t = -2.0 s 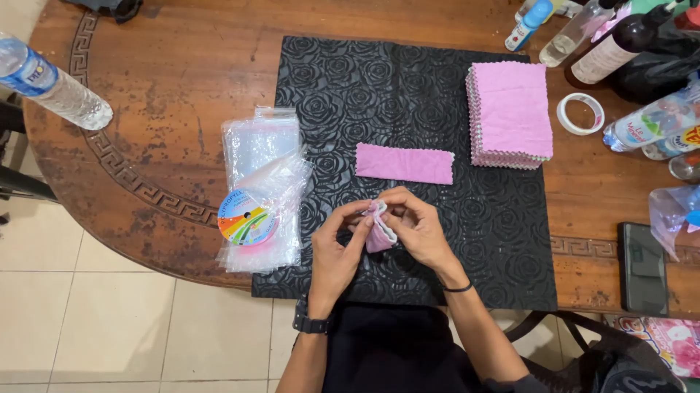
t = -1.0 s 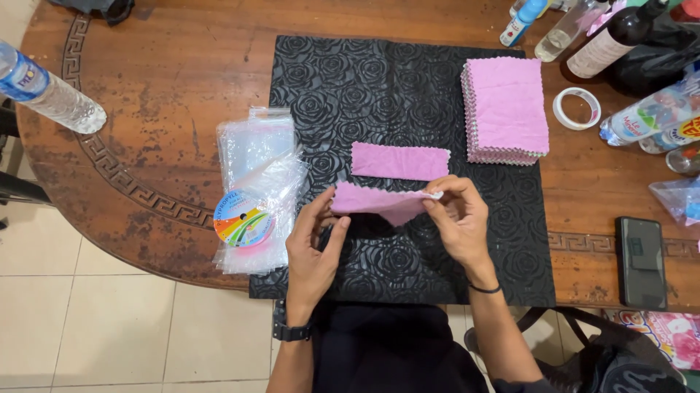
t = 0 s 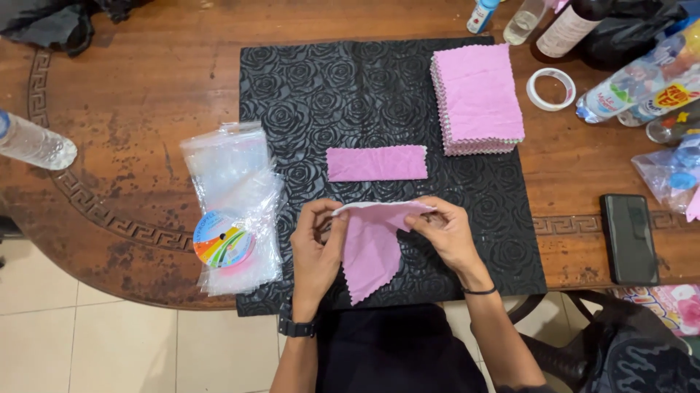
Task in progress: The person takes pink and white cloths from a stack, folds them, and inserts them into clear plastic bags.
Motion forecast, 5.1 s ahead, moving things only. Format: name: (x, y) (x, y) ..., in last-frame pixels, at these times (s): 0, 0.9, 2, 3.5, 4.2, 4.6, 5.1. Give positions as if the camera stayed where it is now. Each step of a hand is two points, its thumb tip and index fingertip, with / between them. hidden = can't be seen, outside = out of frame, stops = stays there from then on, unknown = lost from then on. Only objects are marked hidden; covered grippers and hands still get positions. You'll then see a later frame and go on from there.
pink and white cloth: (373, 242) (488, 94) (481, 89) (484, 82) (477, 90) stops
left hand: (340, 214)/(338, 206) (464, 60)/(459, 71) (464, 55)/(446, 49) (485, 120)/(448, 69) (463, 75)/(446, 50) (403, 133)/(389, 103) (338, 215)/(333, 198)
right hand: (404, 219)/(408, 206) (533, 46)/(530, 47) (512, 44)/(514, 40) (501, 108)/(496, 81) (495, 73)/(503, 49) (461, 102)/(454, 79) (343, 164)/(335, 149)

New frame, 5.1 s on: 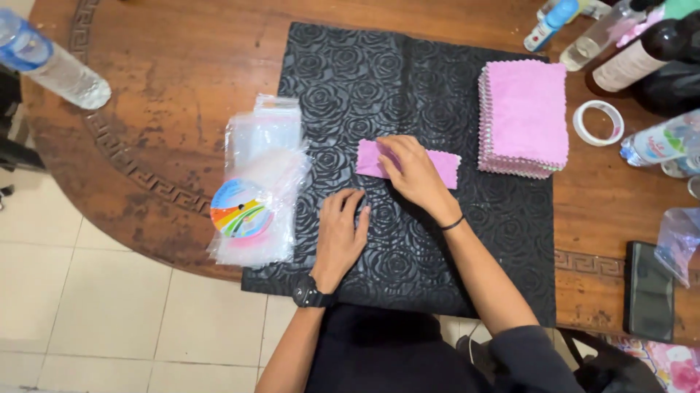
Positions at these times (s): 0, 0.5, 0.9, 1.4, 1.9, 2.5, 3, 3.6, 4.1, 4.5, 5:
pink and white cloth: (408, 164) (406, 166) (390, 180) (375, 215) (377, 215) (378, 213) (378, 221) (462, 189) (545, 106) stops
left hand: (367, 209)/(364, 191) (359, 213)/(359, 198) (349, 206)/(349, 192) (355, 213)/(351, 185) (363, 221)/(363, 208) (336, 210)/(332, 203) (348, 201)/(344, 196) (438, 177)/(437, 169) (530, 84)/(528, 81) (516, 80)/(509, 81) (540, 78)/(543, 54)
right hand: (379, 159)/(375, 142) (371, 158)/(368, 152) (371, 177)/(361, 169) (363, 206)/(359, 199) (371, 212)/(372, 206) (430, 194)/(436, 190) (413, 221)/(419, 185) (506, 189)/(507, 183) (599, 84)/(598, 80) (577, 78)/(575, 76) (579, 78)/(579, 61)

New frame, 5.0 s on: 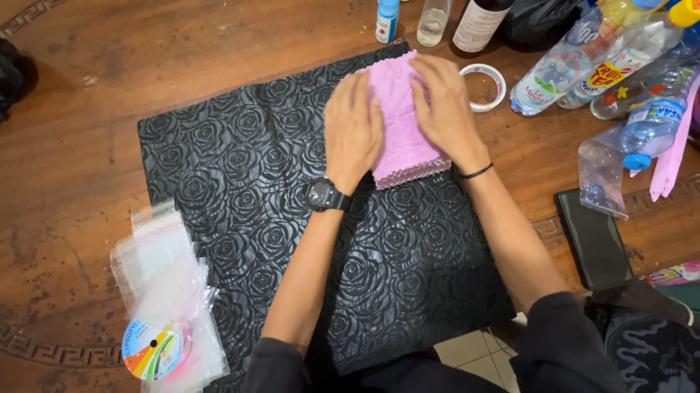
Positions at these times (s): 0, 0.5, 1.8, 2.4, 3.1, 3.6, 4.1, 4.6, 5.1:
pile of clear plastic bags: (168, 300) (168, 300) (168, 300) (168, 300) (168, 300) (168, 310) (164, 309) (155, 316) (155, 316)
left hand: (374, 100)/(366, 74) (402, 101)/(370, 72) (392, 211)/(357, 167) (296, 320)/(276, 294) outside (141, 387)/(116, 374) (145, 385)/(135, 369) (146, 382)/(121, 373) (270, 350)/(260, 332)
right hand: (414, 81)/(409, 62) (402, 97)/(402, 62) (442, 193)/(443, 140) (336, 292)/(313, 259) (218, 348)/(197, 346) (164, 304)/(141, 300) (165, 280)/(137, 261) (245, 273)/(220, 272) (369, 204)/(372, 183)

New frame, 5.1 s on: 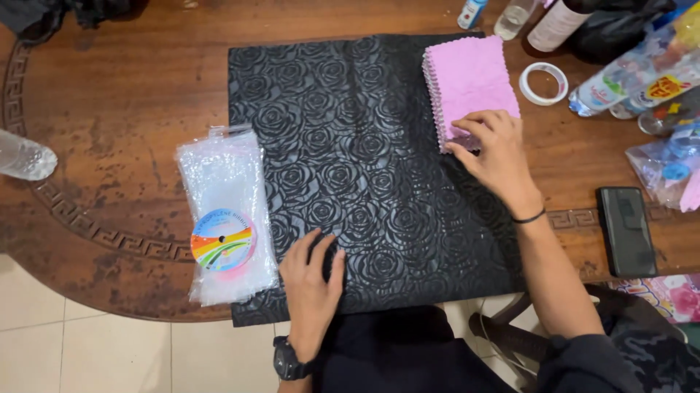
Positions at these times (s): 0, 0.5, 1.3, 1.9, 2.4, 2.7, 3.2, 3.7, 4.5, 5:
pink and white cloth: (472, 88) (473, 87) (511, 57) (392, 211) (392, 235) (392, 232) (391, 232) (387, 232) (387, 232) (391, 239)
left hand: (340, 253)/(333, 237) (351, 259)/(342, 241) (351, 261)/(342, 242) (327, 202)/(348, 192) (342, 223)/(345, 223) (349, 214)/(345, 216) (351, 213)/(341, 218) (349, 215)/(326, 197) (378, 237)/(351, 205) (374, 242)/(358, 216)
right hand: (447, 146)/(454, 127) (451, 138)/(453, 134) (557, 55)/(548, 53) (453, 155)/(443, 152) (451, 191)/(444, 190) (439, 193)/(437, 190) (434, 194)/(432, 192) (425, 214)/(427, 196) (401, 235)/(412, 201) (416, 236)/(416, 212)

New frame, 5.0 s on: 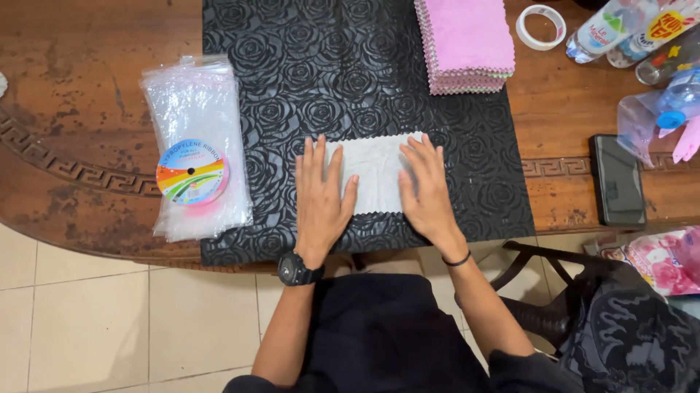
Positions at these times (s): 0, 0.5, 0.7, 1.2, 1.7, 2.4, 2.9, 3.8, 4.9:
pink and white cloth: (374, 175) (367, 179) (368, 179) (371, 175) (369, 167) (368, 167) (369, 157) stops
left hand: (356, 176)/(340, 147) (390, 229)/(356, 185) (368, 227)/(334, 190) (335, 219)/(333, 214) (330, 203)/(330, 205) (323, 201)/(328, 193) (322, 162)/(319, 157) (315, 142)/(309, 150) (367, 183)/(325, 143)
right hand: (401, 173)/(401, 147) (370, 222)/(380, 181) (398, 223)/(409, 184) (428, 209)/(422, 203) (424, 195)/(414, 191) (422, 181)/(414, 177) (427, 166)/(421, 158) (417, 134)/(417, 129) (388, 180)/(410, 137)

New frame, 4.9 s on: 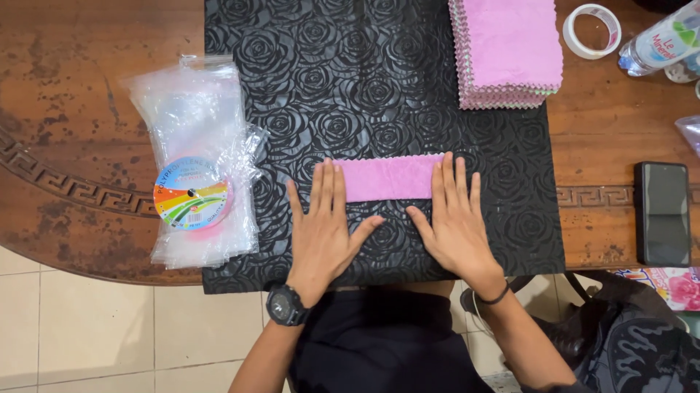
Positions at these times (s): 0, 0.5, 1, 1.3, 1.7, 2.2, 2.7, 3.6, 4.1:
pink and white cloth: (389, 178) (390, 185) (392, 205) (397, 209) stops
clear plastic bag: hidden hidden hidden hidden hidden hidden (238, 113) (342, 178) (296, 240)
pile of clear plastic bags: (200, 164) (200, 164) (200, 164) (200, 164) (190, 174) (200, 166) (194, 170) stops
ribbon spool with rainbow label: (191, 193) (191, 193) (191, 193) (191, 193) (189, 194) (190, 193) (172, 198) stops
left hand: (385, 218)/(339, 168) (351, 210)/(352, 203) (333, 257)/(331, 249) (158, 235)/(150, 216) (148, 231)/(140, 209) (208, 231)/(165, 191) (198, 225)/(153, 190) (347, 191)/(341, 183) (300, 213)/(303, 209)
right hand: (408, 210)/(435, 163) (437, 203)/(436, 198) (400, 230)/(388, 226) (279, 218)/(257, 218) (221, 169)/(175, 148) (212, 155)/(220, 113) (237, 138)/(276, 73) (349, 199)/(350, 170) (361, 209)/(355, 194)

